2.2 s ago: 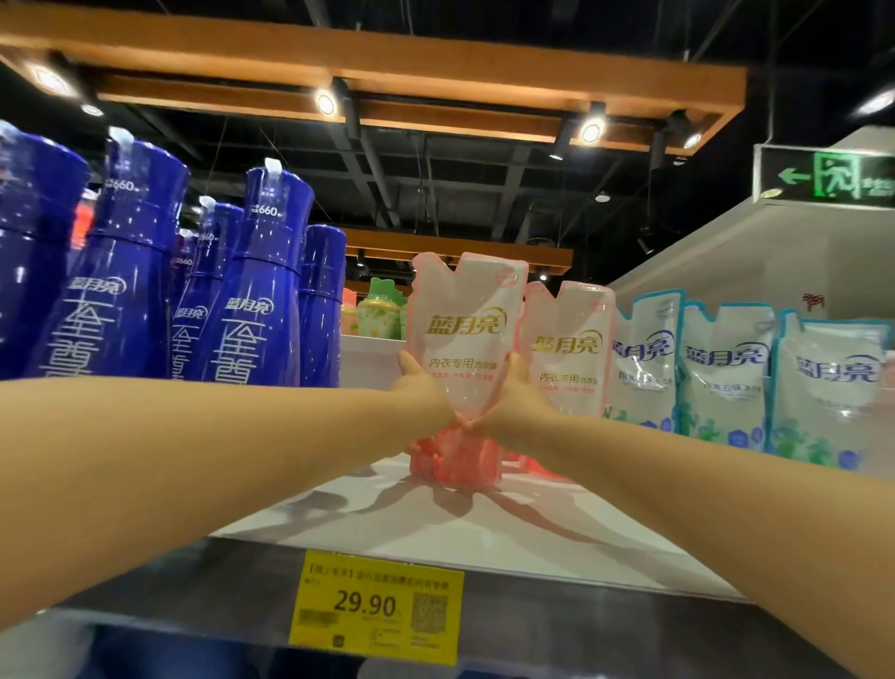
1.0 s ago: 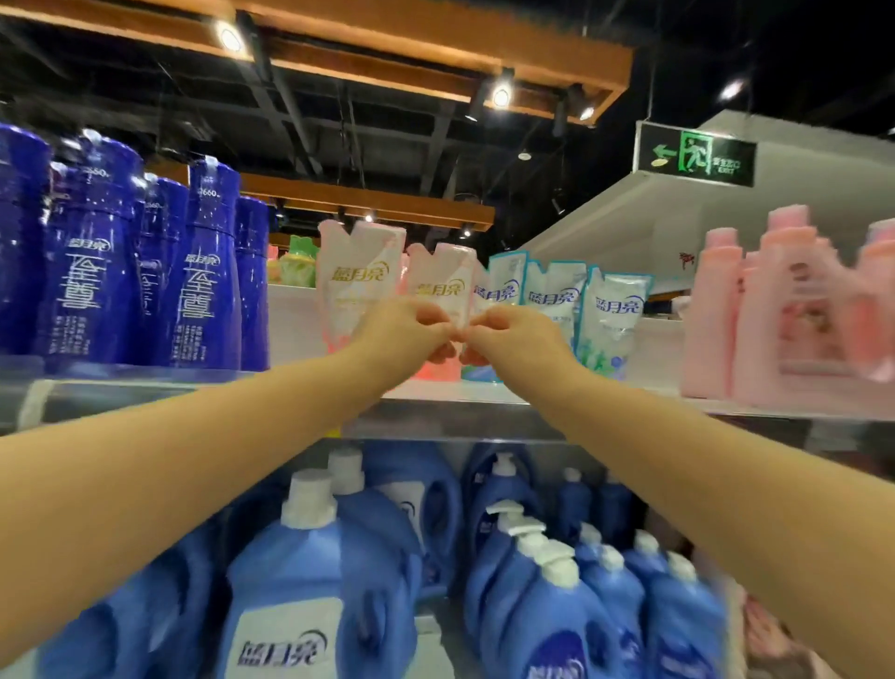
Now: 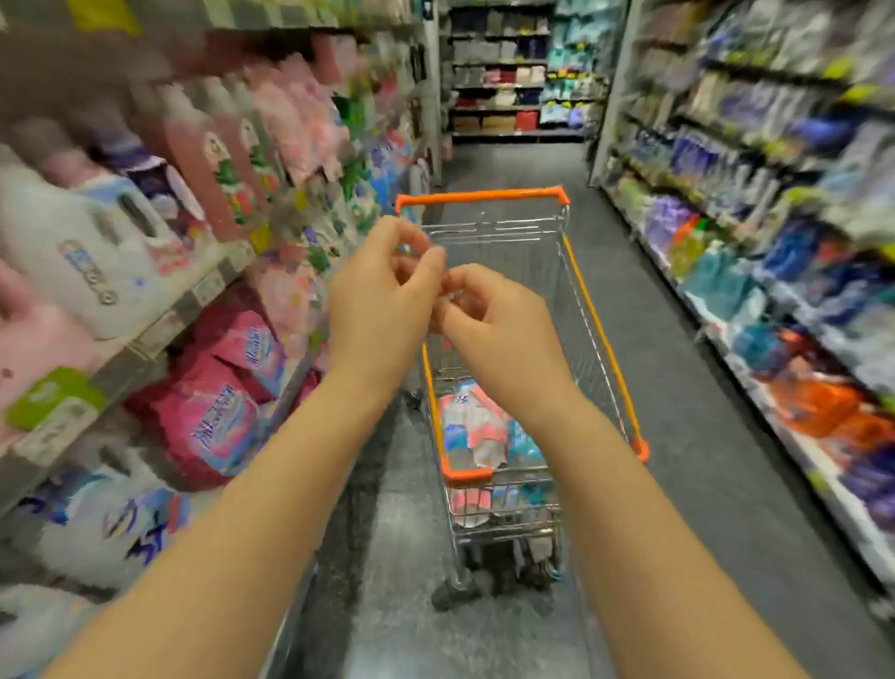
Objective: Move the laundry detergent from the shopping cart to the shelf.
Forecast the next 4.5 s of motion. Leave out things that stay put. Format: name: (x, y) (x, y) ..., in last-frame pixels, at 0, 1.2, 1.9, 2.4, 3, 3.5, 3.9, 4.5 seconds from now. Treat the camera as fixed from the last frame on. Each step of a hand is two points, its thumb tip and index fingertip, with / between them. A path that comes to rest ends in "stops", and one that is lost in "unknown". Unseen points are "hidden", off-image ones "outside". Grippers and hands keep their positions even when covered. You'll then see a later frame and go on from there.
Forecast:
white and teal detergent refill pouch: hidden (537, 406) (517, 377) (576, 298) (402, 57) hidden hidden hidden
left hand: (439, 251)/(435, 260) (533, 417)/(518, 422) (502, 365)/(501, 379) (558, 288)/(572, 307) (339, 76)/(434, 57) unknown
right hand: (426, 297)/(416, 297) (547, 393)/(548, 391) (532, 362)/(527, 380) (573, 298)/(564, 295) (455, 115)/(401, 108) unknown

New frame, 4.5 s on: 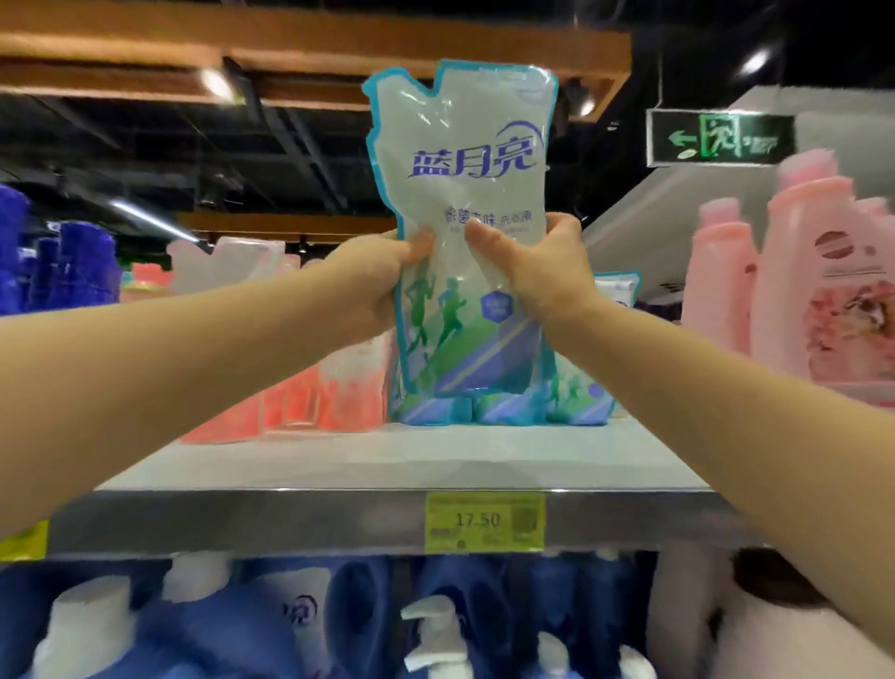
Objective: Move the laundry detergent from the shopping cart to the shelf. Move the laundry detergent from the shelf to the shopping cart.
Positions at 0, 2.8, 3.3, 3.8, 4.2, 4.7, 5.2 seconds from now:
white and teal detergent refill pouch: (466, 234) (595, 345) (616, 343) stops
left hand: (431, 236)/(450, 237) (599, 406)/(554, 372) (613, 390)/(596, 386) (666, 365)/(673, 390) unknown
right hand: (464, 219)/(522, 219) (613, 408)/(639, 349) (632, 402)/(630, 392) (836, 403)/(809, 409) unknown

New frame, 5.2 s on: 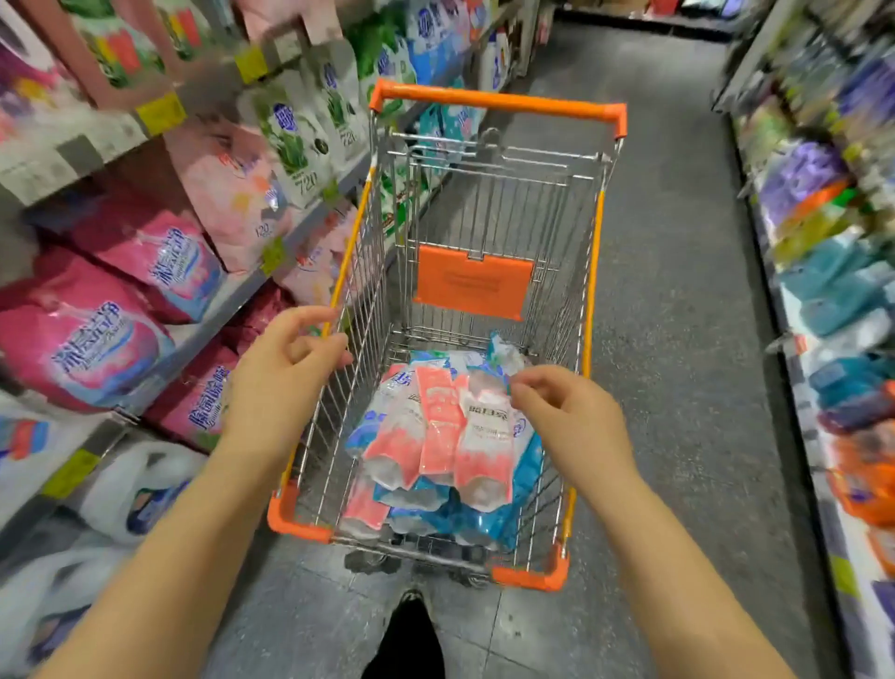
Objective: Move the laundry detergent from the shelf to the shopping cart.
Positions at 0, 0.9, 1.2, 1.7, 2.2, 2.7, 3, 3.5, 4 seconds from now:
pink detergent refill pouch: (487, 440) (484, 443) (476, 450) (457, 317) (102, 276) hidden hidden hidden hidden
left hand: (352, 334)/(348, 321) (481, 418)/(464, 436) (474, 433)/(472, 440) (460, 297)/(465, 293) unknown
right hand: (509, 384)/(499, 384) (493, 431)/(501, 449) (490, 432)/(498, 443) (471, 284)/(470, 301) (142, 206)/(181, 223) unknown

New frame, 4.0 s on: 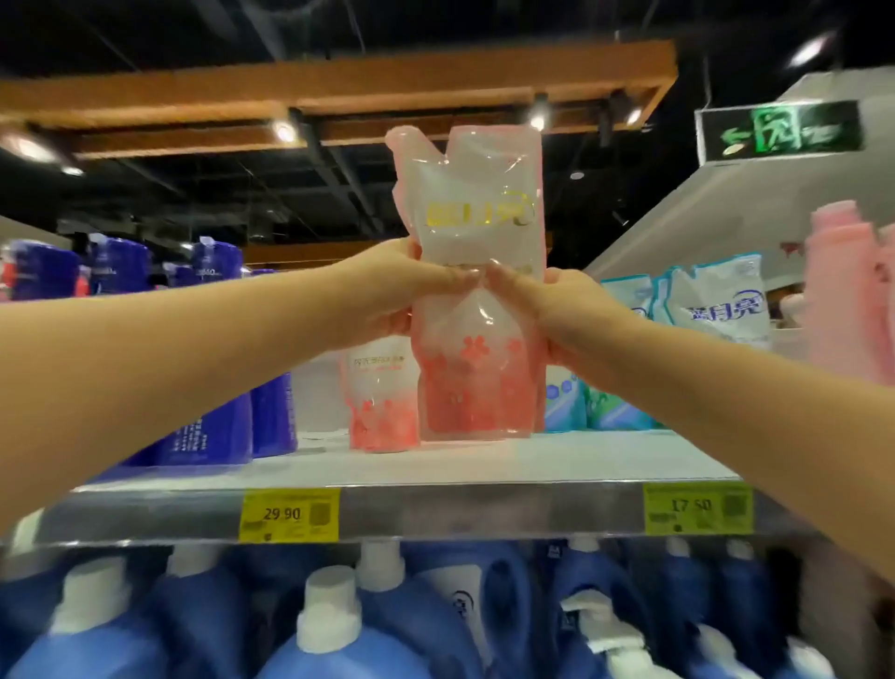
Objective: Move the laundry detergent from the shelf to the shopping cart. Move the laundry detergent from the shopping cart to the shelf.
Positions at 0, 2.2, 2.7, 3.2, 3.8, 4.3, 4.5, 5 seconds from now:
pink detergent refill pouch: (475, 283) hidden hidden (467, 355) (467, 355) hidden hidden hidden

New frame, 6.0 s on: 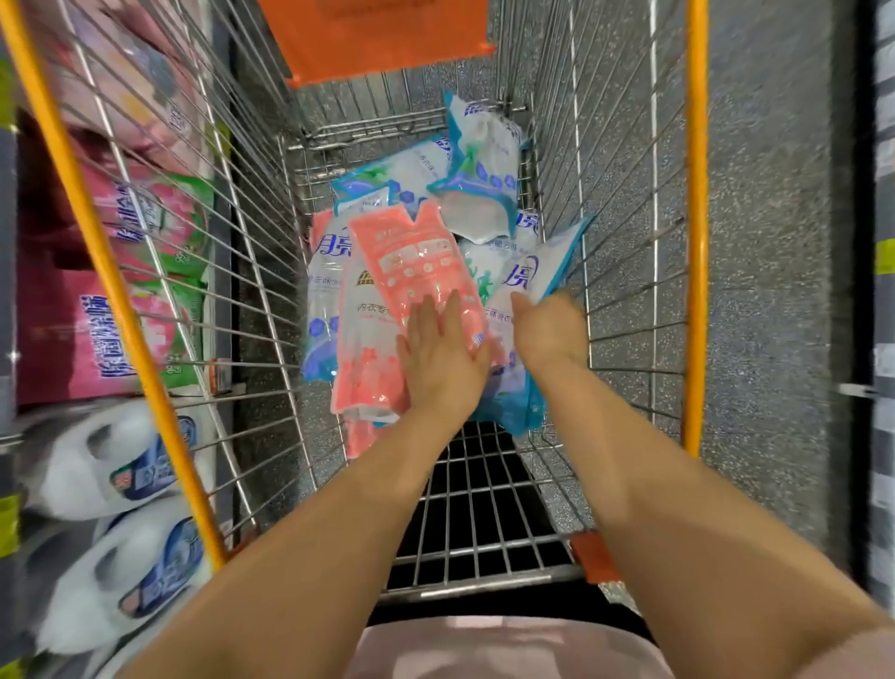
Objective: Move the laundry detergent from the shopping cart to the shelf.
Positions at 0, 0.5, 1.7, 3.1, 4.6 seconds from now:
white and teal detergent refill pouch: (529, 325) (538, 280) hidden hidden hidden
left hand: (485, 336)/(448, 286) (507, 300)/(482, 277) unknown
right hand: (521, 289)/(548, 300) (548, 269)/(534, 294) unknown

